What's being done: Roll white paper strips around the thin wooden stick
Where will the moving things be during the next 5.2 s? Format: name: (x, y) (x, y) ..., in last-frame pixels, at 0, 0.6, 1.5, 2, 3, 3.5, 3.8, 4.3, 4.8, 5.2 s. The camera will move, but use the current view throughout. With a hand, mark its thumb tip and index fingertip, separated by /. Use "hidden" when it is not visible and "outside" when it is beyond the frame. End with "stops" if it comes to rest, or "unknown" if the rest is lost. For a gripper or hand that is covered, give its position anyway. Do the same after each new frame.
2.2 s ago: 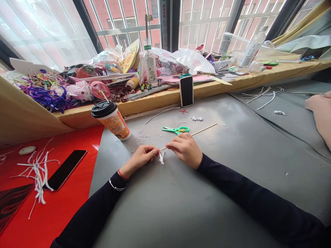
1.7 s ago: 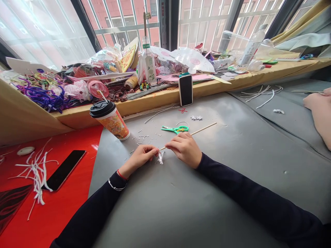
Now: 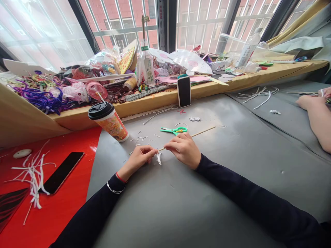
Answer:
thin wooden stick: (187, 138) (188, 149) (187, 147) (185, 145) (189, 147) (187, 149) (190, 148) stops
right hand: (167, 147)/(165, 148) (165, 152)/(157, 149) (166, 148)/(158, 149) (167, 148)/(158, 150) (167, 149)/(159, 148) (164, 152)/(159, 150) (166, 150)/(159, 150) (165, 150)/(158, 146) (166, 152)/(161, 149) (165, 151)/(160, 150)

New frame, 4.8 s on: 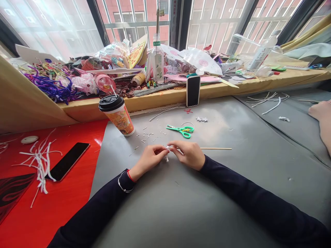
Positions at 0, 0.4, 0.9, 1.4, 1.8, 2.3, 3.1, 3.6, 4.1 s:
thin wooden stick: (200, 148) (199, 148) (199, 148) (199, 146) (199, 145) (201, 145) (198, 141) (198, 142) (196, 146)
left hand: (169, 151)/(169, 155) (170, 149)/(170, 154) (169, 150)/(170, 153) (170, 150)/(170, 152) (169, 152)/(169, 154) (162, 153)/(169, 154) (162, 151)/(164, 157) (166, 148)/(168, 152) (168, 148)/(168, 150)
right hand: (173, 149)/(168, 146) (173, 148)/(167, 146) (172, 149)/(167, 147) (175, 148)/(167, 148) (176, 149)/(167, 150) (174, 150)/(167, 150) (172, 154)/(170, 153) (172, 148)/(166, 149) (168, 148)/(167, 145)

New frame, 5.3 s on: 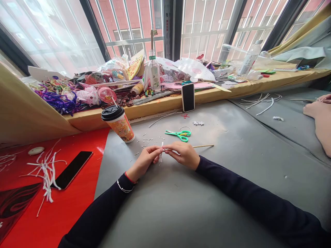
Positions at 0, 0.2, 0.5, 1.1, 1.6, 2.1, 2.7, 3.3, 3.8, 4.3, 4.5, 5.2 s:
thin wooden stick: (188, 147) (189, 148) (189, 147) (193, 149) (196, 148) (194, 148) (195, 149) (193, 148) stops
left hand: (162, 149)/(164, 154) (161, 147)/(162, 151) (161, 148)/(162, 151) (164, 150)/(165, 149) (164, 154)/(164, 154) (162, 148)/(162, 145) (163, 149)/(162, 145) (162, 148)/(161, 148) (161, 148)/(161, 156) (163, 150)/(162, 158) stops
right hand: (167, 152)/(163, 148) (168, 151)/(163, 148) (168, 151)/(164, 148) (170, 148)/(166, 145) (173, 145)/(169, 140) (171, 147)/(168, 145) (171, 147)/(169, 145) (171, 149)/(167, 148) (170, 151)/(167, 151) stops

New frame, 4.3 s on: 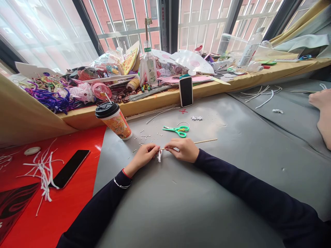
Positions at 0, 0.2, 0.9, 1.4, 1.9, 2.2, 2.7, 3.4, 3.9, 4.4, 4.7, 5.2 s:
small twisted white paper strip piece: (159, 155) (159, 155) (159, 155) (159, 155) (157, 153) (159, 153) (160, 150) (162, 148) (161, 147) (162, 149) stops
left hand: (160, 147)/(160, 154) (160, 147)/(160, 154) (161, 147)/(160, 154) (161, 148)/(161, 154) (159, 145)/(159, 153) (160, 146)/(160, 153) (160, 148)/(162, 145) (158, 146)/(158, 147) (160, 147)/(161, 148) (162, 147)/(162, 149) (162, 148)/(162, 149) (163, 150)/(162, 152)

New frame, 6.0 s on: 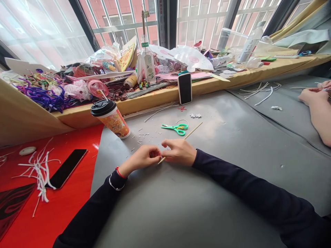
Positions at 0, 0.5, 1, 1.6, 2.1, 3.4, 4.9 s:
thin wooden stick: (181, 143) (181, 143) (181, 144) (182, 143) (181, 145) (183, 143) (190, 136)
small twisted white paper strip piece: (161, 154) (162, 153) (162, 154) (162, 151) (162, 155) (162, 145) (160, 144)
left hand: (161, 158)/(159, 160) (161, 153)/(161, 156) (161, 157)/(159, 159) (162, 151)/(162, 154) (160, 157)/(158, 160) (160, 144)/(161, 143) (158, 145)/(161, 141)
right hand: (166, 153)/(165, 155) (167, 153)/(167, 153) (166, 154)/(167, 155) (168, 151)/(166, 151) (164, 155)/(166, 155) (165, 149)/(161, 142) (170, 141)/(165, 140)

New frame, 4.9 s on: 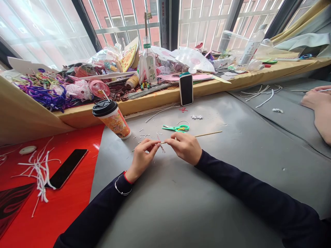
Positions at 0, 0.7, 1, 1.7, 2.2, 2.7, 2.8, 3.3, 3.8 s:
thin wooden stick: (191, 137) (197, 136) (193, 138) (192, 144) (194, 139) (195, 135) (195, 136) (191, 146) (192, 147)
left hand: (159, 146)/(162, 142) (160, 145)/(163, 143) (159, 144)/(162, 143) (164, 148)/(164, 146) (161, 148)/(165, 149) (161, 147)/(159, 152) (161, 147)/(159, 153) (161, 147)/(163, 148) (162, 149)/(163, 150)
right hand: (172, 142)/(166, 141) (173, 142)/(167, 142) (170, 142)/(166, 141) (169, 146)/(162, 144) (172, 144)/(162, 146) (170, 145)/(161, 146) (170, 146)/(161, 146) (169, 147)/(161, 145) (166, 148)/(162, 146)

